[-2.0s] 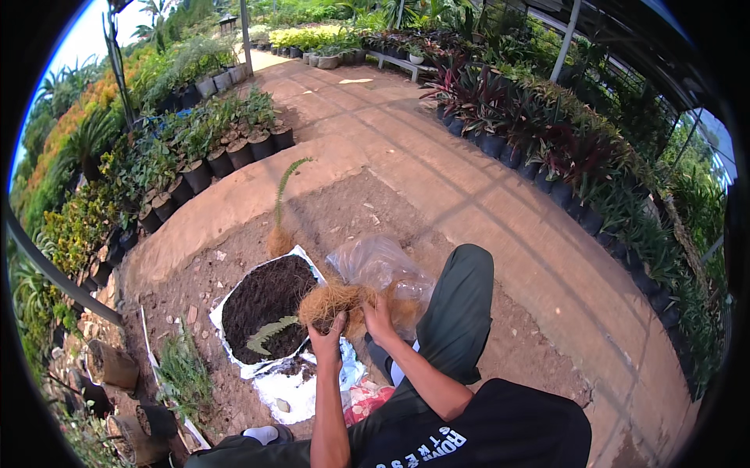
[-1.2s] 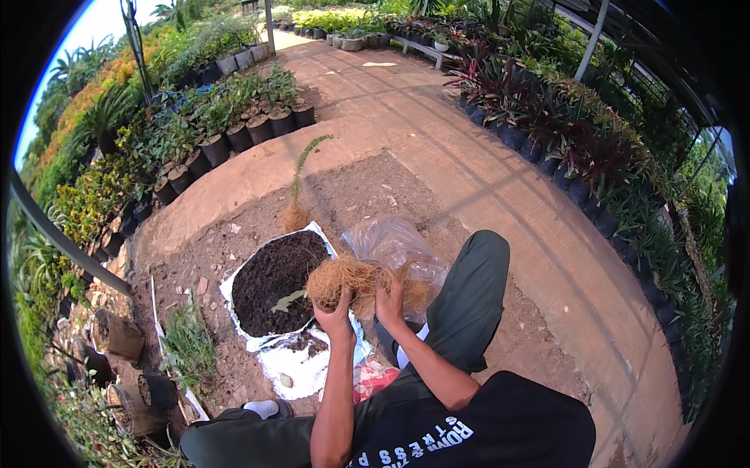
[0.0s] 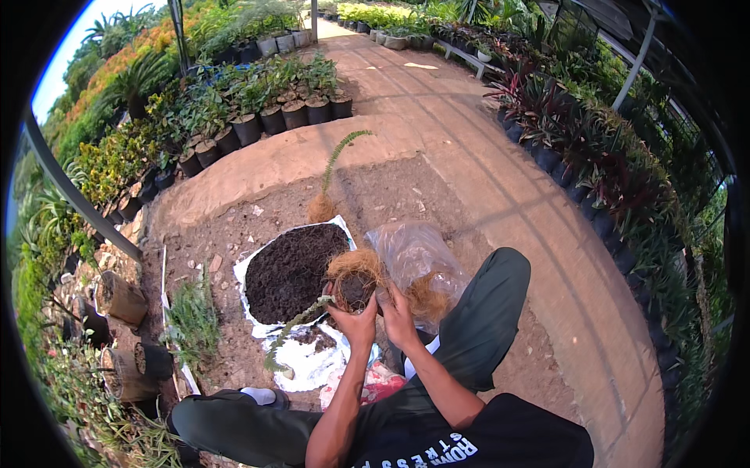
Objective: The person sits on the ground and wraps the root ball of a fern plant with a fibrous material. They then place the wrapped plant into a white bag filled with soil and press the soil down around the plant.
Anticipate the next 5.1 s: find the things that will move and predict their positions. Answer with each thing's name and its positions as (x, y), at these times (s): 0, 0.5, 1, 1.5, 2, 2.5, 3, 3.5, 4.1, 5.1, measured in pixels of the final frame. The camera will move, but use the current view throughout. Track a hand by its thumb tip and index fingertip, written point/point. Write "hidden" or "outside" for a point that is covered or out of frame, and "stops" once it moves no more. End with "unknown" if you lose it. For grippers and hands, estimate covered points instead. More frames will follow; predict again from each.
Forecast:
fern with coir-wrapped root ball: (354, 284) (352, 277) (361, 273) (361, 286) (364, 293) (373, 287) (389, 282) (368, 292) (366, 293) (366, 299)
left hand: (375, 292)/(335, 282) (373, 287)/(332, 275) (371, 290)/(347, 264) (367, 292)/(355, 271) (344, 278)/(358, 272) (365, 284)/(361, 270) (398, 297)/(372, 270) (379, 292)/(359, 275) (369, 287)/(362, 275) (367, 281)/(365, 276)
right hand: (381, 289)/(380, 276) (381, 298)/(382, 270) (386, 278)/(394, 238) (367, 309)/(368, 277) (362, 310)/(362, 279) (367, 314)/(372, 275) (400, 285)/(398, 263) (384, 297)/(380, 276) (378, 302)/(381, 272) (378, 302)/(379, 283)

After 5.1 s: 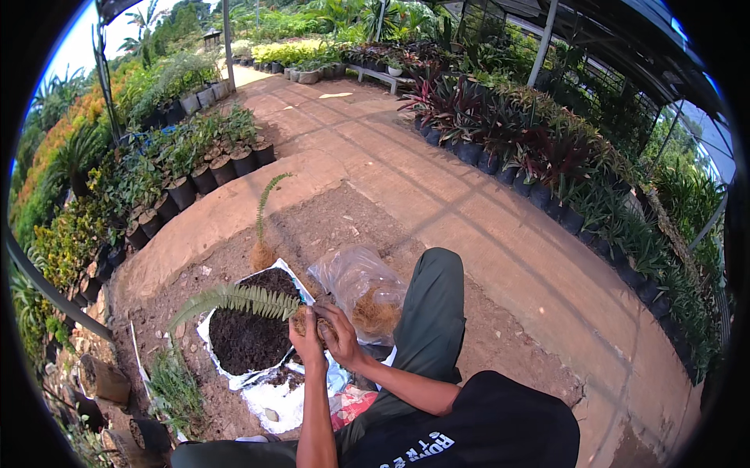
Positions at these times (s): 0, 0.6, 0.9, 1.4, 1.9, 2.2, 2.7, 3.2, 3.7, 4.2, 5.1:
fern with coir-wrapped root ball: (313, 326) (324, 331) (326, 333) (301, 343) (292, 346) (289, 347) (295, 339) (292, 341) (289, 345) (289, 351) (285, 350)
left hand: (309, 310)/(307, 306) (319, 307)/(323, 309) (315, 313)/(323, 312) (285, 325)/(291, 324) (276, 331)/(282, 326) (272, 334)/(280, 329) (278, 326)/(287, 322) (272, 329)/(278, 327) (272, 333)/(278, 327) (272, 346)/(283, 341) (266, 342)/(274, 333)
right hand: (322, 326)/(320, 309) (334, 325)/(332, 311) (332, 326)/(331, 316) (304, 332)/(300, 325) (297, 335)/(291, 327) (292, 342)/(290, 328) (298, 333)/(294, 318) (293, 331)/(290, 320) (290, 327)/(283, 322) (293, 335)/(289, 336) (285, 335)/(282, 334)

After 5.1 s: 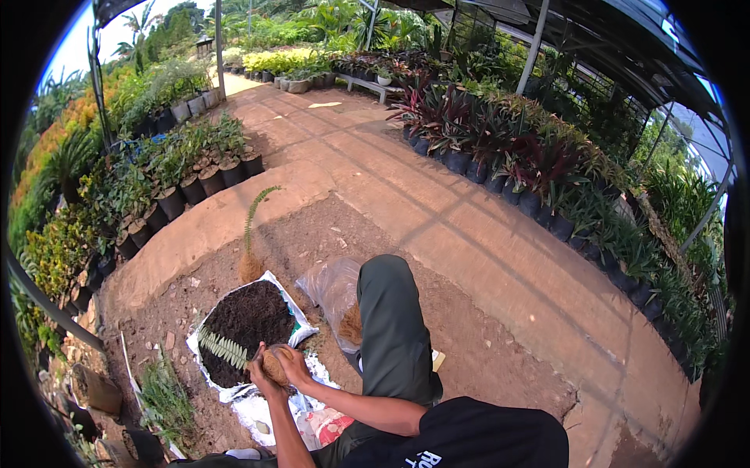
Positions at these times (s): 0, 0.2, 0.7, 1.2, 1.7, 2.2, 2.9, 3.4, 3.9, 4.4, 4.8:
left hand: (255, 356)/(263, 347) (260, 361)/(269, 354) (245, 360)/(257, 352) (259, 359)/(264, 355) (257, 354)/(264, 349) (265, 351)/(270, 352) (265, 350)/(273, 352) (251, 353)/(262, 353) (270, 349)/(278, 353) (271, 345)/(275, 348) (265, 349)/(271, 353)
right hand: (274, 349)/(271, 348) (277, 352)/(275, 352) (262, 367)/(266, 345) (275, 357)/(275, 353) (271, 358)/(270, 343) (275, 355)/(270, 351) (282, 350)/(271, 351) (270, 353)/(271, 343) (283, 348)/(277, 349) stops

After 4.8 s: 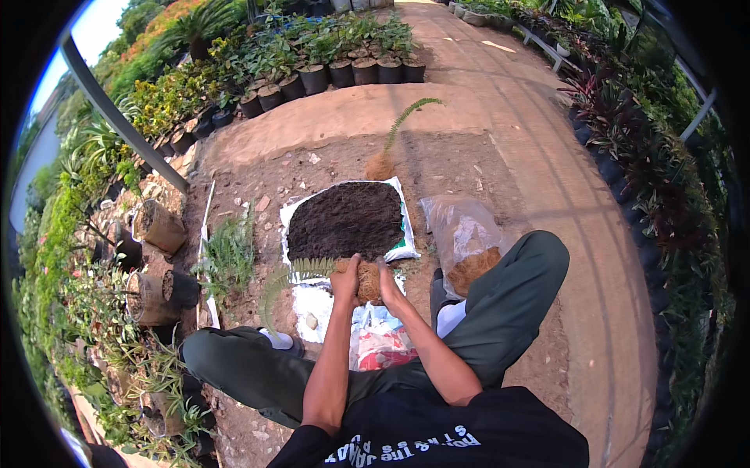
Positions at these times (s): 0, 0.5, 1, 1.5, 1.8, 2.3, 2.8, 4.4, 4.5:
fern with coir-wrapped root ball: (364, 282) (374, 273) (373, 271) (384, 270) (389, 270) (403, 269) (396, 269) (399, 274) (400, 275)
left hand: (359, 254)/(362, 260) (370, 253)/(372, 250) (364, 248)/(372, 249) (380, 254)/(385, 252) (390, 248)/(390, 241) (399, 249)/(406, 249) (389, 253)/(393, 249) (392, 258)/(401, 255) (392, 257)/(400, 255)
right hand: (381, 260)/(368, 264) (392, 256)/(384, 248) (394, 256)/(380, 247) (395, 261)/(392, 252) (409, 257)/(399, 249) (423, 257)/(413, 245) (415, 250)/(400, 238) (413, 253)/(402, 245) (412, 252)/(399, 248)

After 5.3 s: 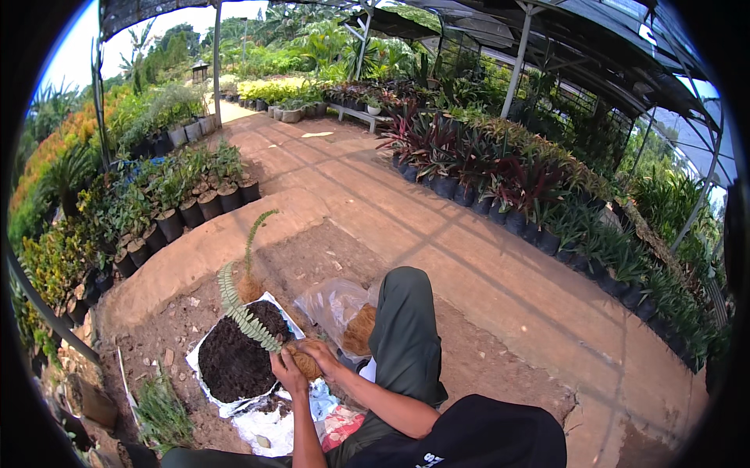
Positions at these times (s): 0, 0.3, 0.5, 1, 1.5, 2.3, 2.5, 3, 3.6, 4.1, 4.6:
fern with coir-wrapped root ball: (301, 360) (296, 355) (293, 359) (295, 360) (303, 359) (302, 354) (307, 350) (275, 335) (229, 301) (229, 307) (231, 298)
left hand: (286, 349)/(283, 339) (295, 345)/(292, 343) (294, 344)/(292, 347) (291, 347)/(293, 348) (285, 347)/(297, 351) (300, 342)/(300, 344) (296, 339)/(292, 334) (283, 331)/(271, 326) (237, 307)/(216, 298) (234, 309)/(224, 296) (222, 334)/(207, 324)
right hand: (300, 344)/(292, 344) (302, 342)/(295, 343) (301, 347)/(294, 346) (302, 348)/(293, 341) (307, 354)/(302, 350) (317, 344)/(305, 345) (325, 332)/(310, 331) (288, 320)/(279, 317) (230, 299)/(233, 294) (232, 302)/(234, 293) (251, 316)/(249, 311)

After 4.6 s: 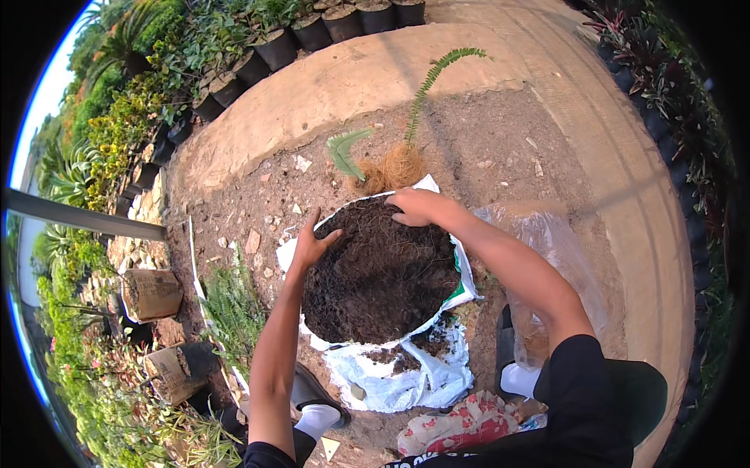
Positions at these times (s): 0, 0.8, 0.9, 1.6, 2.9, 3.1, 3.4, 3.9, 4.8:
left hand: (340, 231)/(318, 206) (316, 371)/(308, 336) (320, 375)/(311, 338) (394, 383)/(380, 331) (377, 217)/(370, 199) (383, 225)/(379, 209) (383, 226)/(381, 214) (385, 238)/(384, 222) (367, 184)/(338, 162)
right hand: (398, 218)/(394, 203) (537, 324)/(520, 284) (537, 325)/(521, 285) (460, 331)/(434, 299) (390, 239)/(388, 213) (390, 237)/(390, 215) (392, 230)/(394, 215) (403, 271)/(394, 224) (404, 284)/(385, 233)

